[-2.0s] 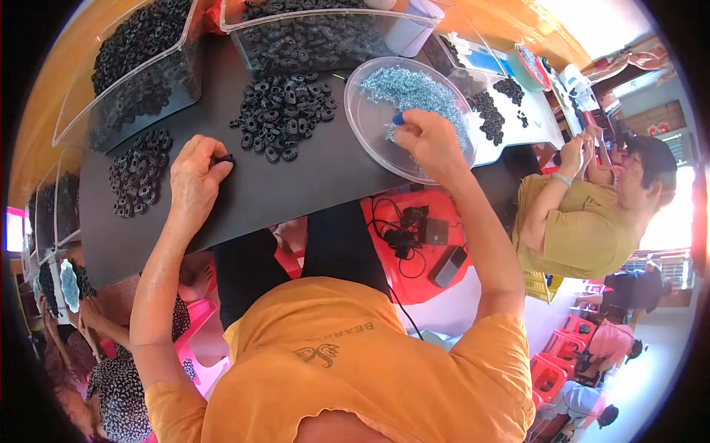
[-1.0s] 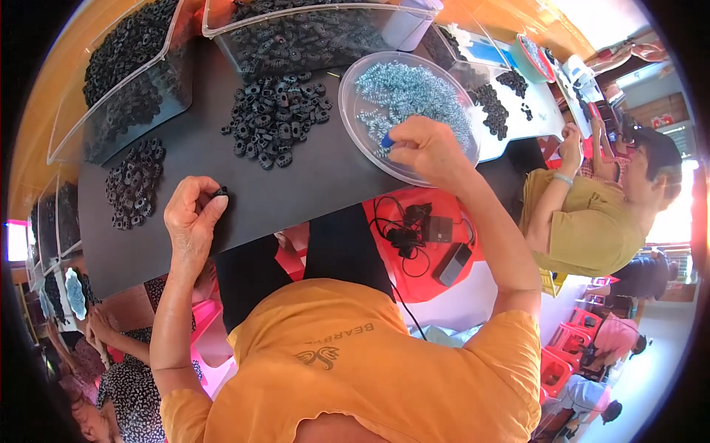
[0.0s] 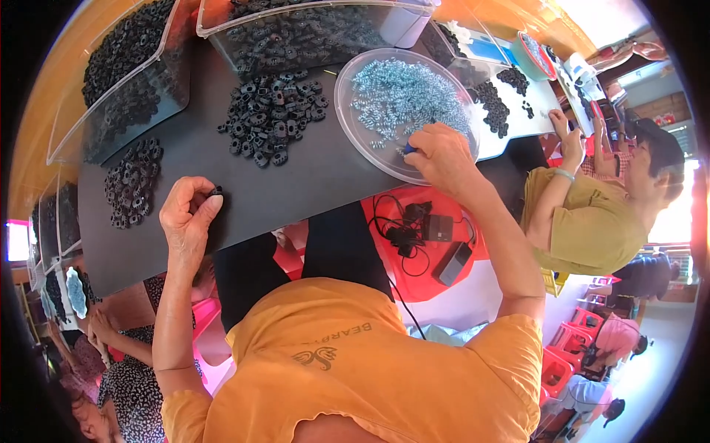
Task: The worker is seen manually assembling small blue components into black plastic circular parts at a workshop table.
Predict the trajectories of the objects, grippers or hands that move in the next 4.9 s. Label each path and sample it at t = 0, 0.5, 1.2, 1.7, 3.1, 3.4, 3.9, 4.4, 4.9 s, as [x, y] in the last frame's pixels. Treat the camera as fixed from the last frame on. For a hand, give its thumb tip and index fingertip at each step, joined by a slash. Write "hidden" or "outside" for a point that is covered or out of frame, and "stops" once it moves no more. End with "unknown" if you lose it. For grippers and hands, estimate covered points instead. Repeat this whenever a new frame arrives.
black plastic oval housing: [215, 192] [217, 193] [260, 202] [253, 208] [252, 204] [252, 205] [253, 204] [252, 206] [246, 199]
small light blue spring: [399, 151] [355, 164] [264, 197] hidden hidden hidden hidden hidden hidden
left hand: [218, 198]/[208, 190] [219, 202]/[214, 193] [261, 207]/[258, 195] [258, 215]/[256, 200] [251, 209]/[248, 196] [252, 210]/[249, 199] [253, 210]/[249, 198] [253, 209]/[249, 198] [248, 202]/[248, 194]
right hand: [410, 158]/[418, 153] [405, 147]/[412, 143] [280, 194]/[274, 185] [272, 226]/[255, 205] [289, 157]/[288, 146] [288, 158]/[286, 152] [298, 158]/[299, 155] [297, 160]/[297, 156] [271, 177]/[267, 171]

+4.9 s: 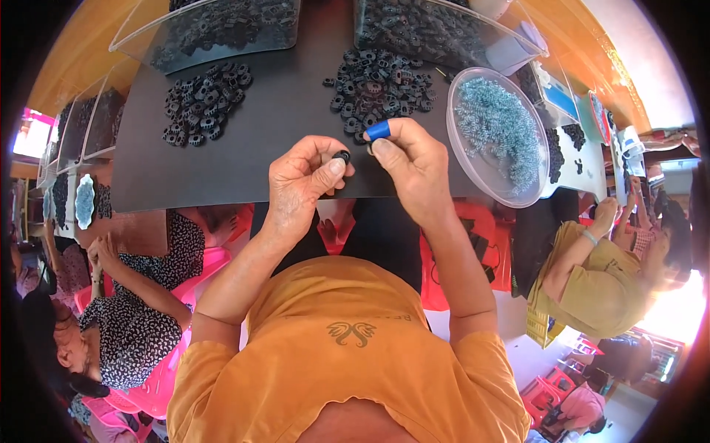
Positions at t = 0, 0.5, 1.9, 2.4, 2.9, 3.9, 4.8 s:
small black plastic insert: [371, 148] [347, 159] [353, 162] [350, 167] [350, 170] hidden hidden
left hand: [345, 162]/[344, 155] [339, 151]/[340, 145] [339, 171]/[345, 159] [340, 175]/[345, 163] [345, 175]/[349, 165] [317, 159]/[323, 148] [371, 74]/[374, 64]
right hand: [375, 147]/[371, 140] [357, 154]/[359, 148] [358, 164]/[361, 155] [357, 169]/[363, 159] [359, 168]/[367, 164] [375, 167]/[373, 158] [383, 161]/[382, 155]

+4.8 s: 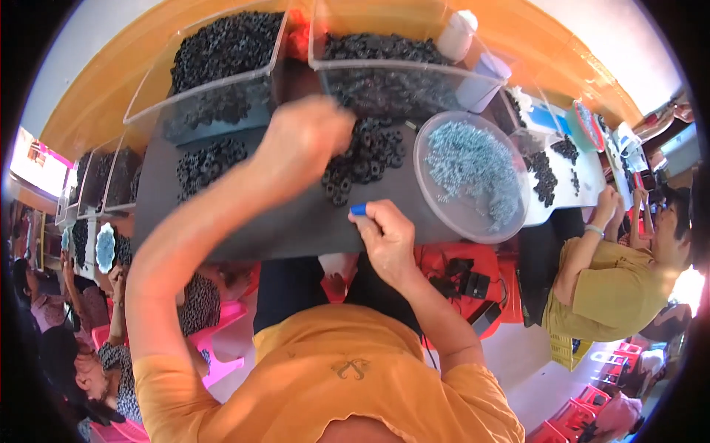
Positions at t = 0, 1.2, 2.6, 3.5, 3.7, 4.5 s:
left hand: [335, 142]/[334, 134] [332, 215]/[332, 207] [339, 224]/[338, 213] stops
right hand: [361, 215]/[359, 210] [361, 215]/[362, 208] [447, 200]/[450, 192] [453, 195]/[461, 193] [456, 192]/[462, 190] [357, 224]/[353, 217]

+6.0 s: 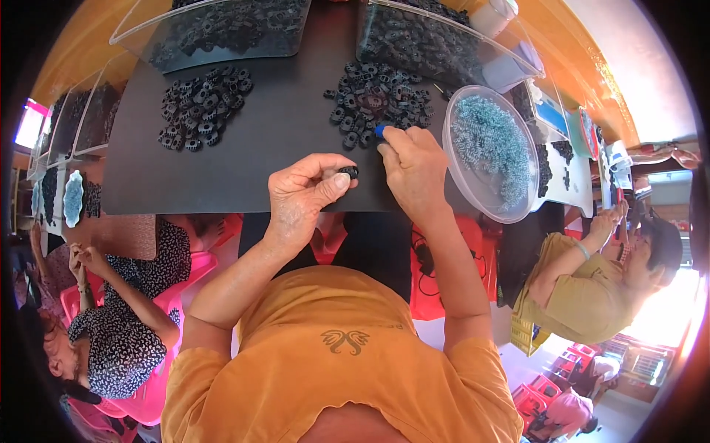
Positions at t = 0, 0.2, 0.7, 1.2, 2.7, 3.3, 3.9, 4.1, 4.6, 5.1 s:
right hand: [385, 147]/[388, 134] [386, 144]/[388, 131] [385, 152]/[389, 147] [381, 160]/[381, 157] [363, 173]/[365, 163] [369, 182]/[367, 174] [368, 180]/[372, 174] [365, 177]/[369, 176] [368, 182]/[373, 176] [371, 183]/[372, 183]

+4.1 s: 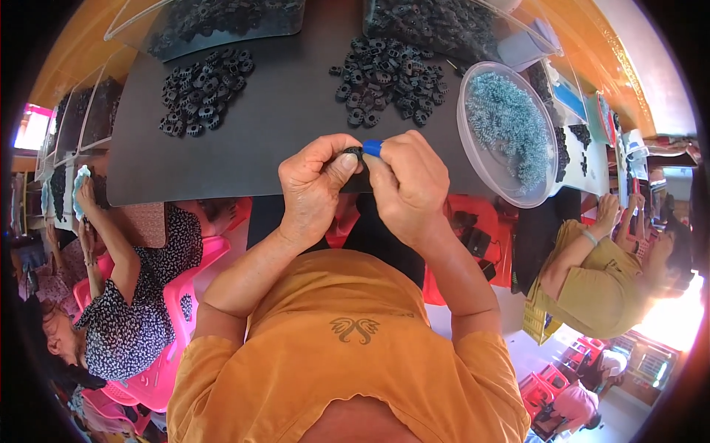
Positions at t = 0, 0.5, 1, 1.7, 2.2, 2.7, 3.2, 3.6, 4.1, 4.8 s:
black plastic oval housing: [353, 154] [354, 157] [357, 161] [351, 163] [350, 152] [353, 164] [348, 172] [349, 169] [345, 166] hidden
small black plastic insert: [366, 156] [365, 157] hidden hidden [381, 146] [364, 165] hidden hidden hidden hidden
left hand: [358, 157]/[360, 148] [355, 162]/[358, 151] [356, 164]/[358, 155] [354, 168]/[357, 157] [341, 149]/[350, 142] [347, 164]/[354, 151] [349, 171]/[355, 163] [350, 173]/[356, 164] [347, 175]/[349, 162] [314, 141]/[320, 136]
right hand: [373, 155]/[378, 154] [377, 160]/[382, 155] [380, 162]/[381, 162] [373, 165]/[381, 165] [389, 153]/[395, 141] [378, 164]/[380, 163] [368, 176]/[383, 178] [370, 176]/[381, 170] [366, 169]/[371, 169] [384, 158]/[387, 143]

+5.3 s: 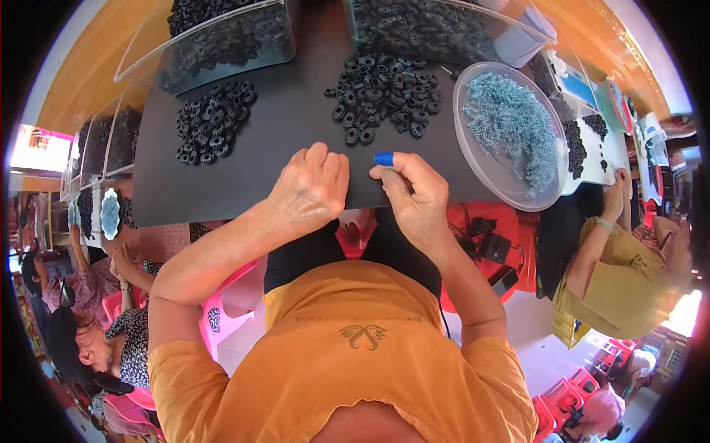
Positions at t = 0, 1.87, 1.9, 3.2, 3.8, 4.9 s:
black plastic oval housing: hidden [327, 122] [327, 124] [354, 174] [356, 171] [321, 159]
left hand: [330, 184]/[335, 170] [328, 130]/[323, 119] [328, 132]/[324, 121] [359, 181]/[357, 170] [359, 179]/[360, 168] [324, 168]/[327, 155]
right hand: [386, 171]/[383, 159] [386, 177]/[385, 167] [386, 177]/[386, 167] [477, 146]/[490, 150] [423, 163]/[428, 150] [350, 112]/[357, 102]

